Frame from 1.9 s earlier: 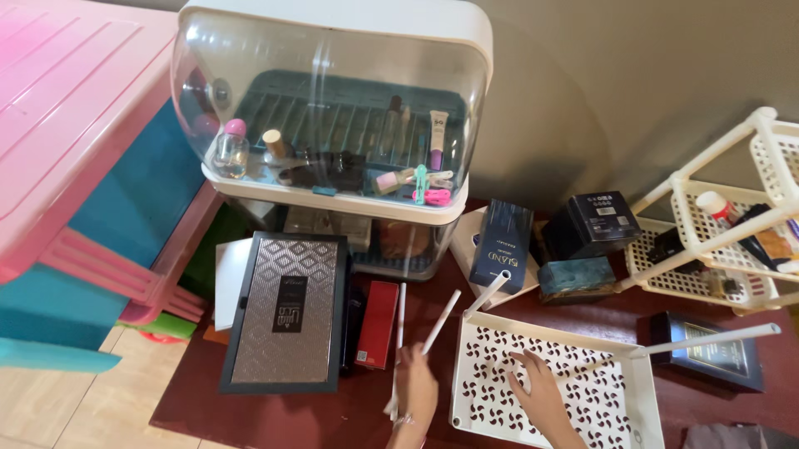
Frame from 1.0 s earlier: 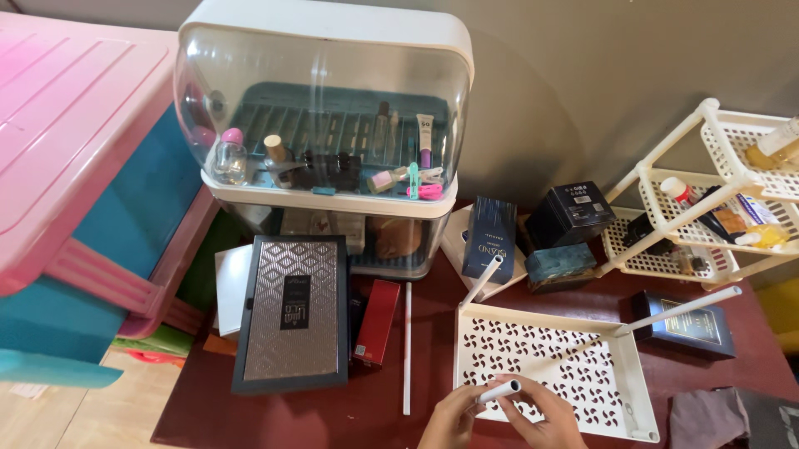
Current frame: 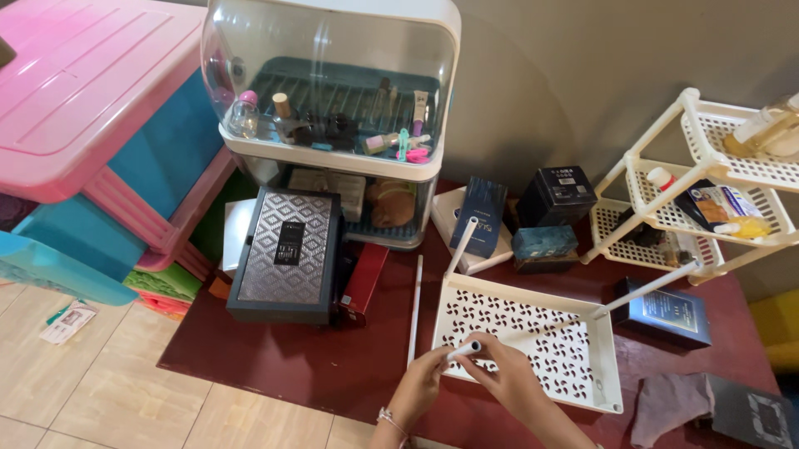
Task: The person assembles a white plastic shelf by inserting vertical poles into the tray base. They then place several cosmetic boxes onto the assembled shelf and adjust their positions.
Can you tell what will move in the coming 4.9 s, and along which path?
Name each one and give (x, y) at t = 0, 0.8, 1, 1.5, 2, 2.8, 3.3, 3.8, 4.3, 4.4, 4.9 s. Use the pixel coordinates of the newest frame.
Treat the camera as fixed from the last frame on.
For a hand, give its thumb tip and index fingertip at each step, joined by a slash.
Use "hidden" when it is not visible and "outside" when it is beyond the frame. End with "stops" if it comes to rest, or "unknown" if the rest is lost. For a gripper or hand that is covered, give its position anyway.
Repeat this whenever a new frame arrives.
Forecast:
white plastic pole: (459, 353) (456, 353) (446, 344) (457, 351) (462, 351) (448, 353) (463, 348) (462, 350) stops
right hand: (463, 363)/(469, 339) (448, 357)/(456, 342) (452, 356)/(447, 332) (453, 355)/(456, 341) (452, 357)/(453, 339) (446, 358)/(450, 346) (455, 351)/(462, 346) (459, 355)/(462, 350) (455, 353)/(453, 342) (460, 357)/(464, 356) (459, 357)/(453, 344)

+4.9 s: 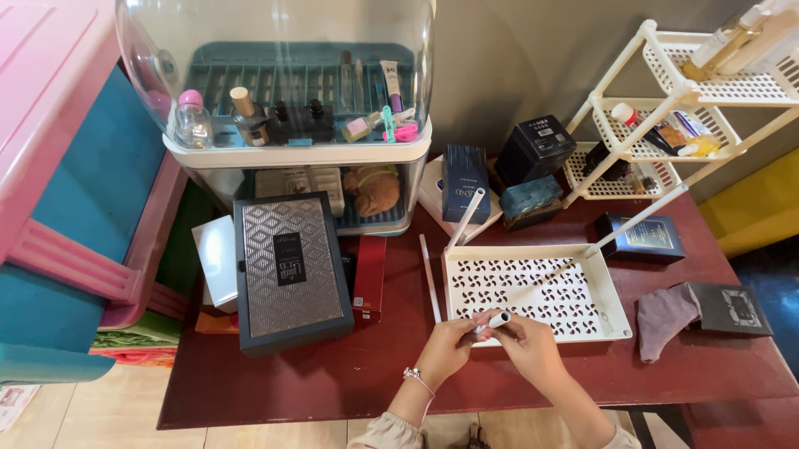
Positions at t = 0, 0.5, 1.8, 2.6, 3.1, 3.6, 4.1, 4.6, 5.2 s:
white perforated plastic tray: (536, 294) (551, 320) (553, 320) (546, 303) (545, 299) (542, 300) (542, 300) (542, 300) (538, 306)
white plastic pole: (431, 284) (431, 284) (431, 284) (431, 284) (431, 284) (436, 290) (420, 283) (586, 274) (682, 337)
left hand: (473, 334)/(486, 327) (472, 332)/(485, 325) (473, 353)/(464, 328) (477, 350)/(462, 328) (478, 346)/(463, 327) (426, 336)/(417, 302) (419, 338)/(414, 314) (551, 358)/(553, 323) (640, 346)/(652, 337)
right hand: (488, 330)/(479, 318) (490, 326)/(487, 317) (483, 302)/(479, 328) (510, 297)/(498, 325) (512, 306)/(499, 332) (515, 298)/(501, 326) (558, 310)/(553, 299) (635, 354)/(638, 358) (704, 312)/(702, 317)

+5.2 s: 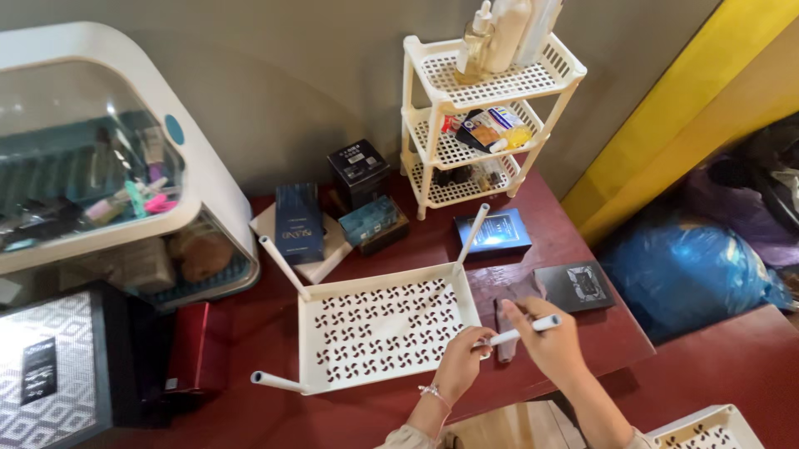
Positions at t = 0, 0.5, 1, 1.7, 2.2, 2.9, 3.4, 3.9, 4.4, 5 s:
left hand: (483, 350)/(492, 338) (483, 349)/(498, 335) (488, 352)/(498, 339) (485, 351)/(493, 338) (505, 354)/(508, 339) (507, 348)/(516, 332) (529, 352)/(528, 346) (526, 334)/(528, 341) (534, 338)/(533, 306) (534, 342)/(529, 347)
right hand: (508, 310)/(512, 315) (505, 314)/(524, 324) (503, 313)/(520, 322) (512, 340)/(509, 316) (516, 334)/(525, 322) (521, 333)/(519, 319) (502, 325)/(527, 340) (515, 324)/(524, 343) (479, 305)/(483, 269) (591, 258)/(530, 268)

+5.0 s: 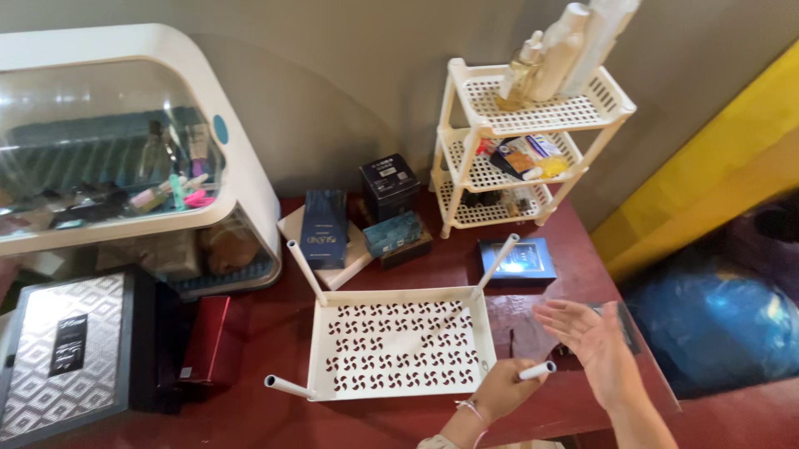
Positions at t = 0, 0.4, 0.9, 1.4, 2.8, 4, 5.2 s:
white perforated plastic tray: (401, 343) (405, 342) (386, 332) (385, 333) (390, 325) stops
white plastic pole: (527, 373) (512, 345) stops
black box with silver patterned lid: (80, 352) (80, 352) (80, 352) (80, 352) (56, 374) (391, 411) (381, 304)
left hand: (545, 378)/(540, 382) (453, 403)/(436, 363) (347, 395)/(354, 370) (355, 394)/(357, 364) (136, 414)/outside outside/(251, 447) (352, 335)/(319, 287)
right hand: (615, 301)/(549, 303) (497, 396)/(534, 360) (483, 351)/(485, 347) (469, 345)/(480, 363) (391, 341)/(388, 351) (491, 363)/(461, 348) (395, 333)/(398, 308)

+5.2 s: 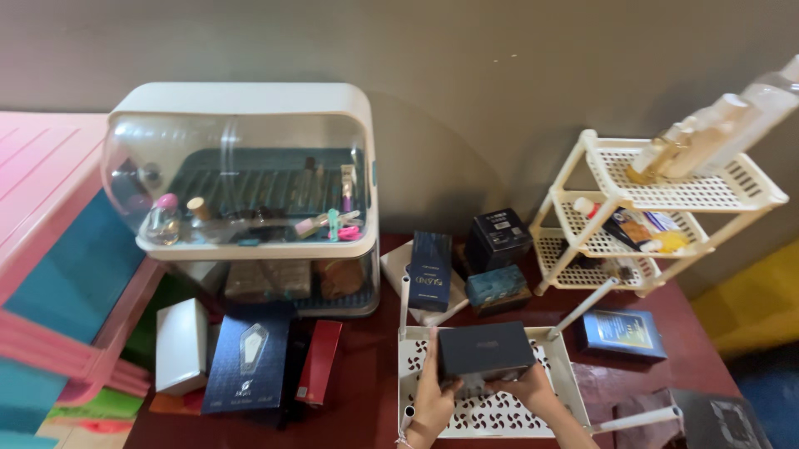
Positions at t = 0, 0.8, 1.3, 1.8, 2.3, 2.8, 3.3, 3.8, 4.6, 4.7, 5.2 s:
black box with silver patterned lid: (484, 354) (481, 339) (485, 330) (392, 333) (386, 326) (364, 327) stops
navy box with silver emblem: (250, 359) (250, 359) (250, 359) (250, 359) (250, 359) (250, 359) (250, 359) (253, 344) (347, 309) (383, 303) (504, 337)
left hand: (461, 382)/(434, 327) (464, 364)/(429, 335) (474, 389)/(409, 339) (373, 403)/(329, 356) (386, 380)/(342, 354) (372, 367)/(328, 340) (284, 347)/(241, 329) (292, 364)/(232, 317) (381, 366)/(291, 290) (407, 368)/(317, 286) (487, 360)/(447, 323)
right hand: (488, 387)/(492, 361) (484, 367)/(503, 336) (484, 341)/(498, 273) (420, 286)/(406, 289) (410, 305)/(400, 288) (380, 339)/(381, 277) (354, 341)/(346, 286) (347, 324)/(345, 290) (391, 310)/(399, 285) (426, 307)/(433, 278) (517, 369)/(526, 322)

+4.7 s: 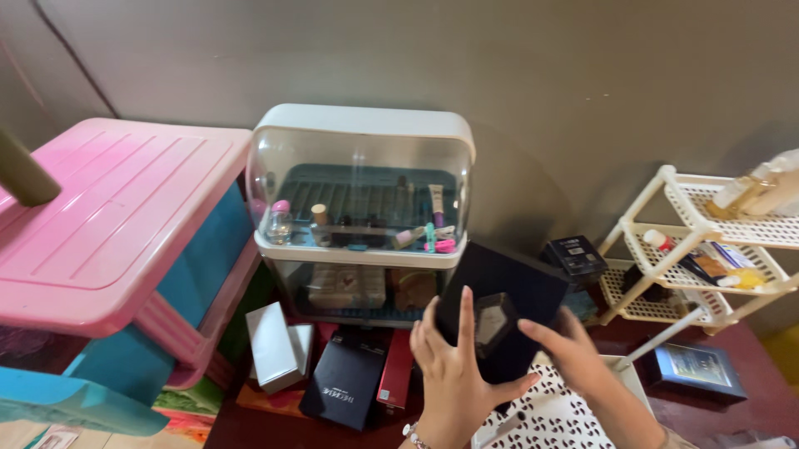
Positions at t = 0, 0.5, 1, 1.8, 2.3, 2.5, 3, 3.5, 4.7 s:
navy box with silver emblem: (499, 314) (598, 362) (544, 361) (524, 351) stops
left hand: (537, 376)/(457, 290) (585, 382)/(541, 343) (513, 399)/(500, 355) (503, 383)/(476, 353) (517, 391)/(480, 368) (562, 420)/(525, 382) (421, 402)/(409, 377) (293, 435)/(286, 429) (305, 388)/(268, 361)
right hand: (527, 324)/(526, 298) (601, 398)/(606, 352) (548, 389)/(560, 343) (528, 377)/(537, 332) (531, 378)/(544, 328) (532, 383)/(568, 327) (526, 353)/(555, 313) outside/(391, 408) (283, 393)/(274, 375)

